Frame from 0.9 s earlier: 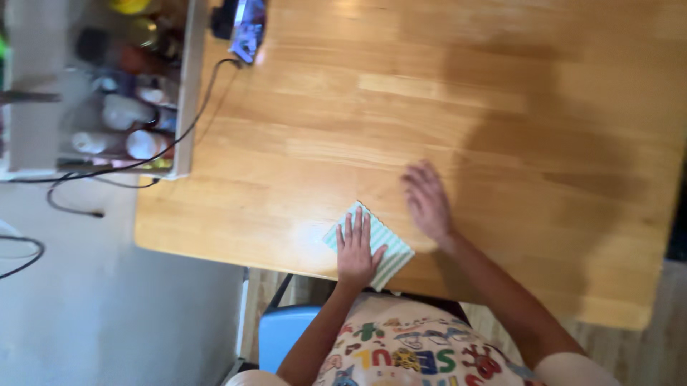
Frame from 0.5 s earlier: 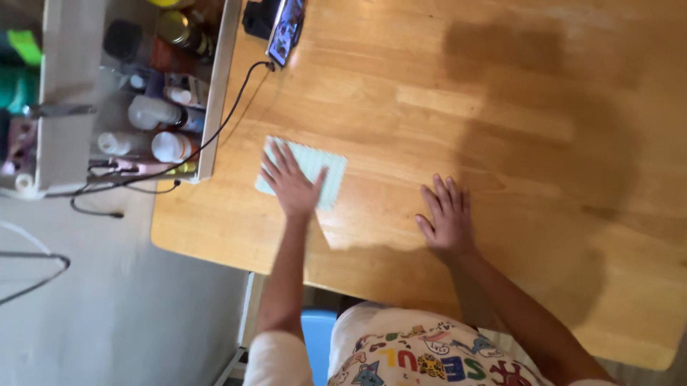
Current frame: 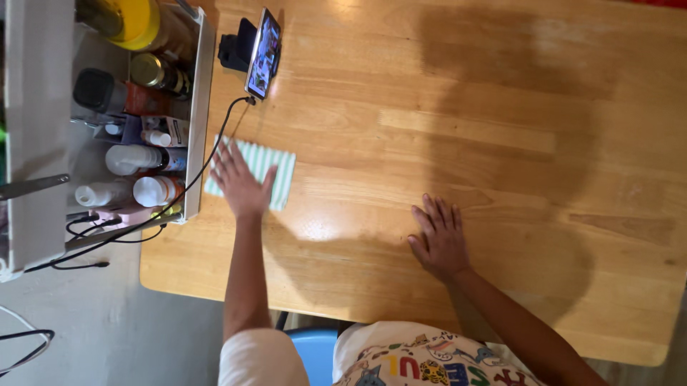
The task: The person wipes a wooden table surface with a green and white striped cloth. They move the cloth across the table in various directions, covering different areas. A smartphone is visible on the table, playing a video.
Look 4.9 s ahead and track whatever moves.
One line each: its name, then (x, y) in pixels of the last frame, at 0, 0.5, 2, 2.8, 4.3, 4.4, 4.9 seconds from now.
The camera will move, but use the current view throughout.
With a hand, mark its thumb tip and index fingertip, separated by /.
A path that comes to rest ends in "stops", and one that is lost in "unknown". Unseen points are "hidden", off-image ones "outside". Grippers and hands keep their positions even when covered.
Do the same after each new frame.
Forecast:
green and white striped cloth: (250, 174) (241, 257) (609, 274) (641, 213) (566, 217) (542, 225) (467, 241)
left hand: (276, 162)/(227, 141) (266, 252)/(221, 234) (675, 305)/(661, 262) outside/(675, 192) (609, 217)/(574, 219) (577, 224)/(545, 226) (484, 238)/(461, 245)
right hand: (410, 238)/(416, 208) (415, 234)/(420, 205) outside outside outside outside outside

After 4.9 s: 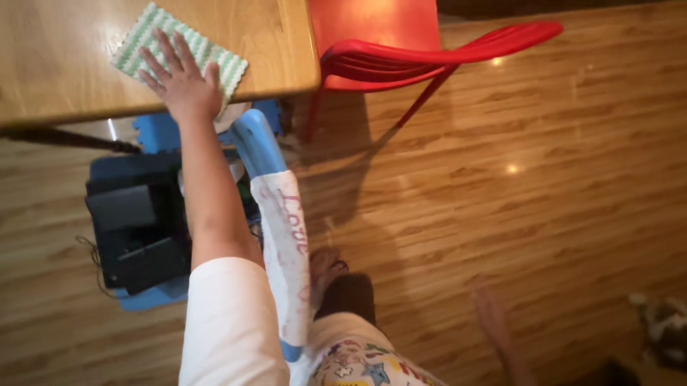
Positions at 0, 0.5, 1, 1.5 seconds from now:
green and white striped cloth: (179, 60) (279, 65) (251, 40) (153, 23)
red plastic chair: (392, 45) (392, 45) (392, 45) (329, 40)
left hand: (214, 63)/(173, 31) (303, 68)/(277, 40) (274, 34)/(246, 6) (237, 89)/(248, 91)
right hand: (461, 277)/(462, 264) (511, 201)/(513, 192) (522, 158)/(505, 161) (420, 89)/(411, 95)

